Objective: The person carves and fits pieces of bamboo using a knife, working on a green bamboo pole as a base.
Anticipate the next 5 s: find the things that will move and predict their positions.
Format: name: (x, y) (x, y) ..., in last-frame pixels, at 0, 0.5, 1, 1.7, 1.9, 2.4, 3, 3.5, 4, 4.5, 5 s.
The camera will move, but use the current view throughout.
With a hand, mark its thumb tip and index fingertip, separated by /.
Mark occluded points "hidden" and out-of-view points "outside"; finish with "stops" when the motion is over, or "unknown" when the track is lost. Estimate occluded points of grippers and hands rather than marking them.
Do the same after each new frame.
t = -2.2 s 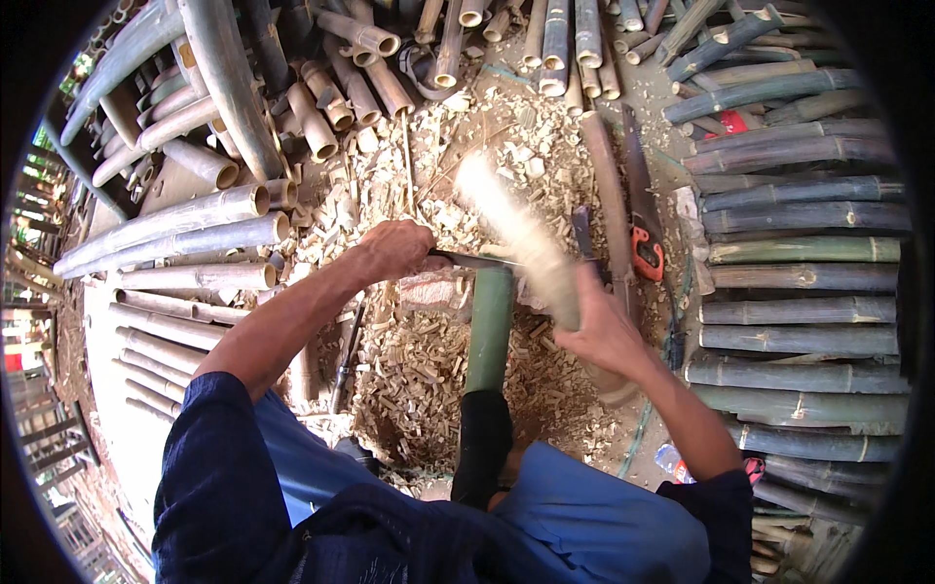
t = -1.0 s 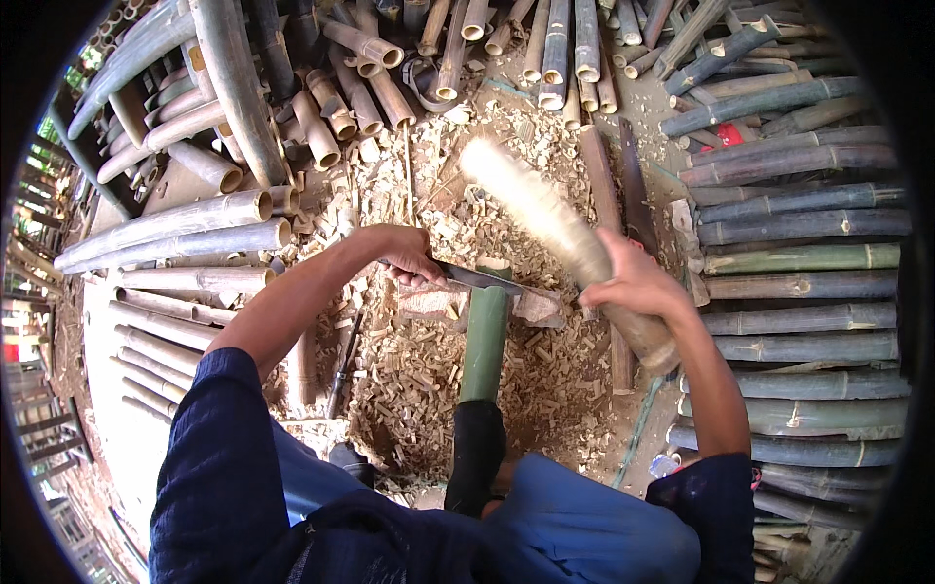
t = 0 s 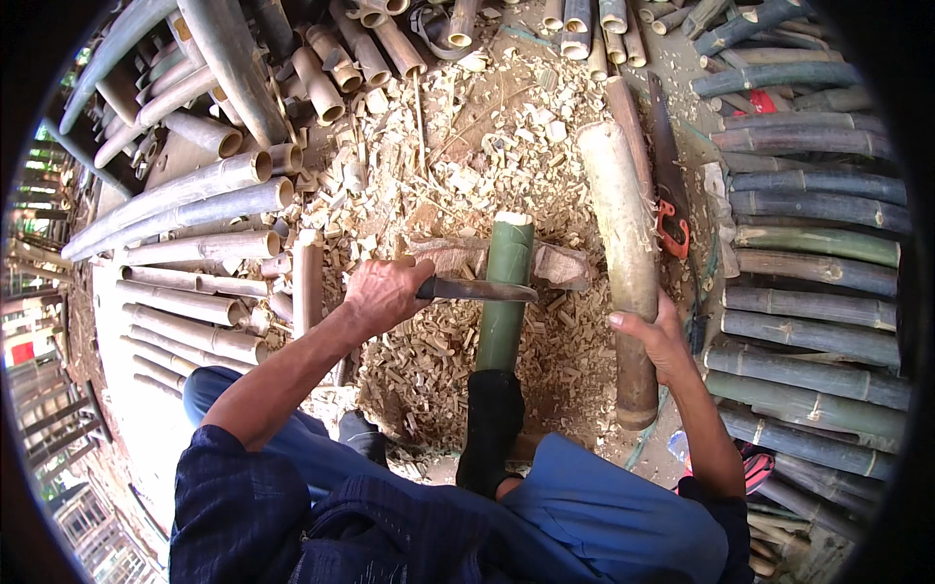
long black-handled knife: (450, 289) (449, 283) (451, 282) (450, 277) (453, 284) (466, 224) (465, 232) (465, 230) (469, 233) (466, 226) (449, 295)
thick pale bamboo mallet: (628, 266) (559, 316) (575, 312) (578, 294) (548, 354) (647, 232) (605, 224) (589, 215) (603, 194) (610, 209) (609, 275)
left hand: (429, 295)/(415, 278) (414, 272)/(411, 275) (414, 272)/(413, 273) (412, 274)/(417, 266) (420, 296)/(419, 276) (460, 231)/(425, 232) (454, 238)/(421, 226) (453, 235)/(417, 231) (456, 241)/(416, 238) (442, 233)/(421, 235) (427, 305)/(418, 281)
right hand: (616, 320)/(623, 281) (605, 324)/(587, 288) (608, 322)/(595, 297) (612, 311)/(601, 277) (601, 355)/(591, 307) (632, 301)/(647, 245) (604, 277)/(627, 220) (601, 269)/(611, 212) (588, 241)/(600, 191) (605, 268)/(601, 216) (599, 308)/(598, 285)

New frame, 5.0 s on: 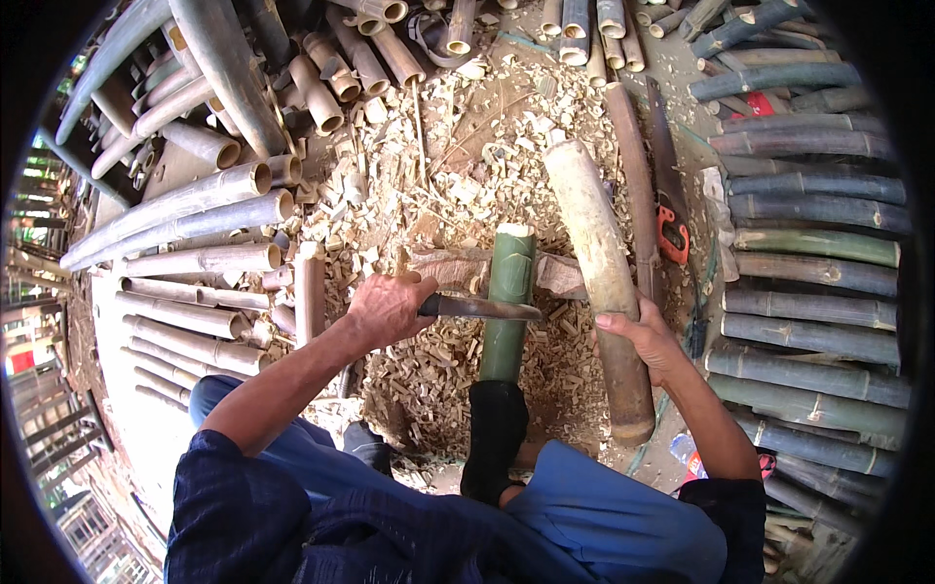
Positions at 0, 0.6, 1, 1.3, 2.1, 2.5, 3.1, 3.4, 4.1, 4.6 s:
long black-handled knife: (453, 307) (453, 293) (450, 293) (452, 291) (456, 284) (458, 222) (453, 245) (453, 244) (452, 245) (440, 292)
thick pale bamboo mallet: (612, 286) (565, 303) (568, 312) (570, 319) (560, 345) (616, 214) (613, 245) (573, 282) (571, 208) (589, 242)
left hand: (431, 317)/(422, 293) (416, 285)/(410, 289) (417, 282)/(413, 282) (415, 281)/(414, 279) (418, 278)/(417, 271) (449, 268)/(444, 263) (436, 254)/(417, 245) (436, 256)/(413, 247) (439, 255)/(408, 247) (424, 301)/(409, 278)
right hand: (602, 319)/(602, 295) (603, 321)/(582, 277) (604, 322)/(592, 285) (607, 312)/(589, 292) (598, 314)/(581, 291) (632, 293)/(651, 232) (601, 316)/(628, 244) (578, 333)/(603, 260) (552, 266)/(574, 198) (577, 291)/(592, 221)

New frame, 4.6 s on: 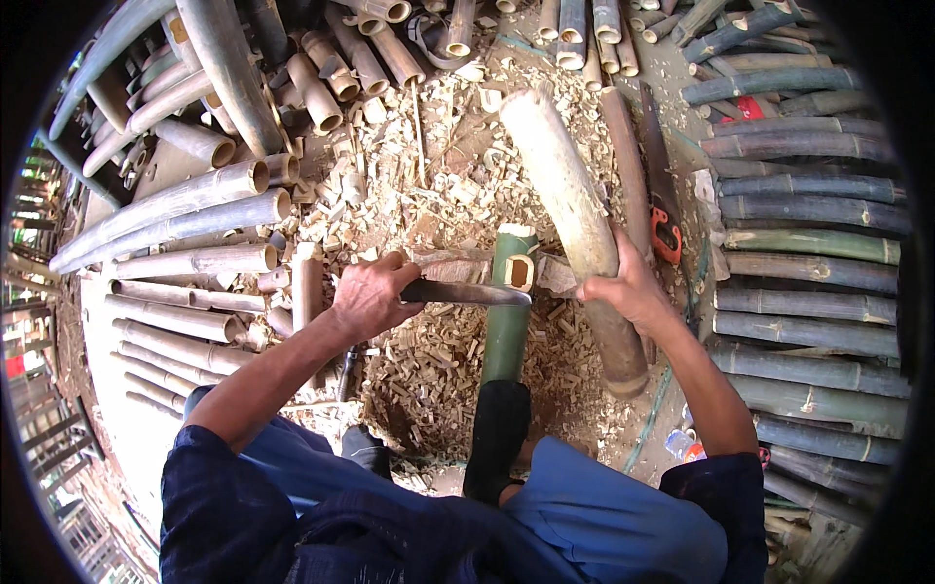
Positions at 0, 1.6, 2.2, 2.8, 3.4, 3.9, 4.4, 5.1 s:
long black-handled knife: (438, 292) (419, 266) (473, 252) (474, 254) (442, 291) (463, 289) (462, 288) (478, 257)
thick pale bamboo mallet: (587, 239) (562, 272) (615, 252) (617, 313) (568, 302) (579, 297) (565, 314) (625, 289)
left hand: (422, 301)/(407, 279) (408, 273)/(403, 273) (465, 261)/(436, 256) (460, 260)/(428, 264) (426, 293)/(425, 288) (422, 290)/(424, 282) (426, 282)/(426, 275) (463, 267)/(445, 263)
right hand: (578, 287)/(589, 220) (590, 280)/(569, 244) (604, 289)/(627, 236) (610, 360)/(624, 320) (596, 340)/(607, 282) (597, 318)/(581, 276) (588, 311)/(574, 279) (613, 327)/(639, 273)

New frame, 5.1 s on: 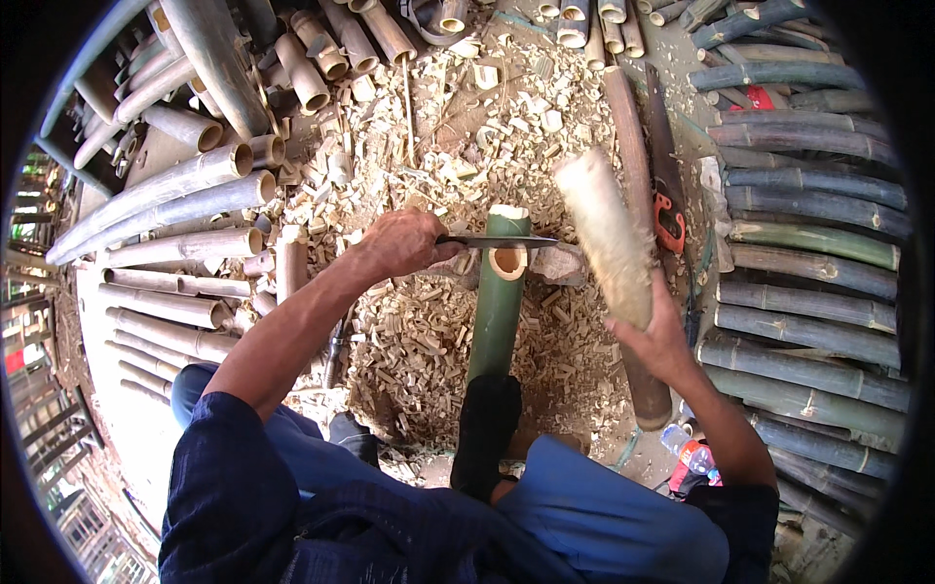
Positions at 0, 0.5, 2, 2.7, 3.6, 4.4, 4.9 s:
long black-handled knife: (470, 241) (469, 242) (387, 185) (366, 203) stops
thick pale bamboo mallet: (625, 280) (635, 294) (685, 289) (676, 322) stops
curved carving knife with wrapped wooden handle: (609, 224) (609, 224) (609, 224) (608, 219) (553, 261) (552, 278) (462, 355)
left hand: (455, 252)/(437, 246) (455, 252)/(433, 250) (368, 224)/(360, 185) (511, 351)/(521, 300) (589, 314)/(634, 268) (583, 325)/(607, 227) (438, 398)/(426, 348)
right hand: (611, 321)/(641, 264) (626, 330)/(647, 276) (665, 298)/(696, 278) (604, 220)/(614, 192) (575, 287)/(578, 268) (570, 310)/(563, 285) (508, 300)/(477, 316)

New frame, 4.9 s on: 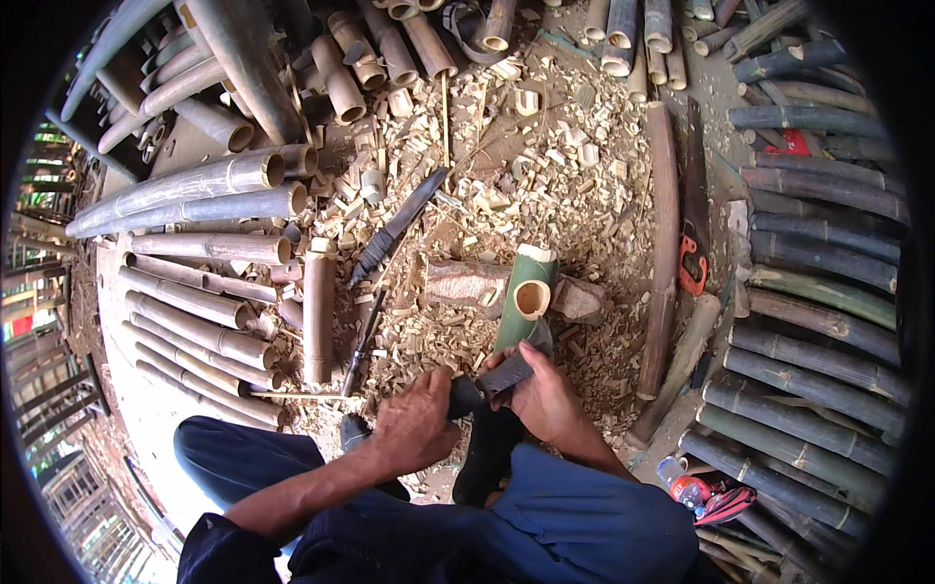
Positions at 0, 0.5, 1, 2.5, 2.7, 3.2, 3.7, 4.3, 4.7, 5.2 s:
curved carving knife with wrapped wooden handle: (479, 390) (480, 370) (484, 343) (479, 319) (490, 339) (512, 379) (462, 336) (523, 375) (578, 306) (577, 316)
left hand: (452, 424)/(445, 377) (453, 402)/(444, 368) (440, 358)/(444, 335) (449, 340)/(431, 327) (508, 315)/(500, 309) (504, 418)/(479, 407) (446, 375)/(428, 350) (493, 442)/(501, 425) (613, 329)/(667, 292) (602, 353)/(646, 320)
right hand: (528, 340)/(497, 353) (517, 333)/(498, 345) (523, 328)/(503, 328) (516, 298)/(499, 296) (537, 299)/(521, 294) (524, 340)/(515, 354) (495, 305)/(482, 316) (522, 369)/(504, 359) (605, 316)/(611, 294) (598, 294)/(601, 290)

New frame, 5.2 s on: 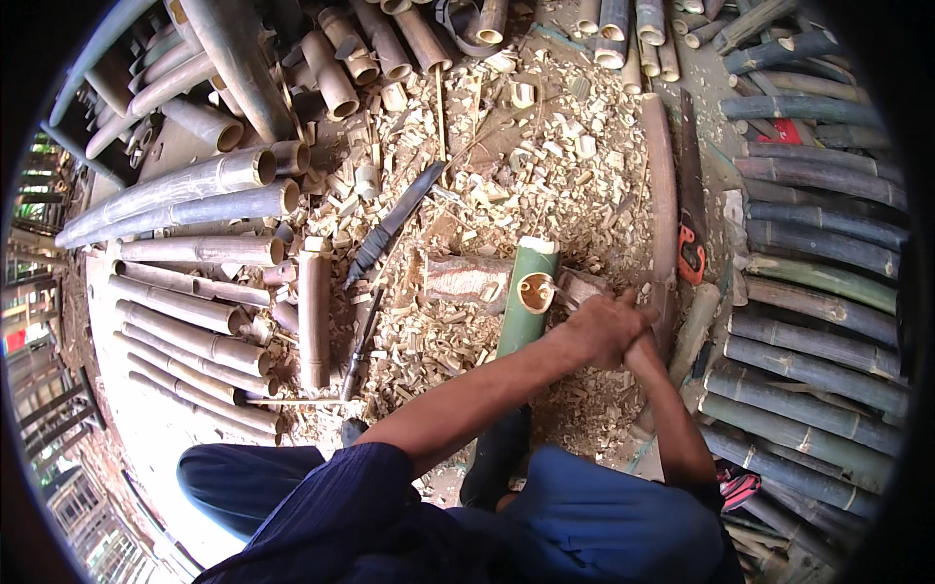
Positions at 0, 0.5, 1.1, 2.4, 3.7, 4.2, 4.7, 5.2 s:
curved carving knife with wrapped wooden handle: (581, 310) (612, 254) (555, 376) (490, 288) (497, 300) (528, 304) (570, 330) (605, 255)
left hand: (609, 345)/(650, 311) (607, 288)/(598, 200) (544, 392)/(601, 377) (432, 290)/(442, 273) (453, 295)/(452, 295) (490, 292)/(488, 291) (593, 385)/(646, 355) (593, 283)/(605, 205)
right hand: (603, 286)/(604, 282) (583, 270)/(579, 254) (555, 370)/(552, 352) (524, 294)/(509, 294) (516, 295)/(502, 292) (537, 288)/(523, 277) (560, 357)/(570, 338) (573, 253)/(577, 247)

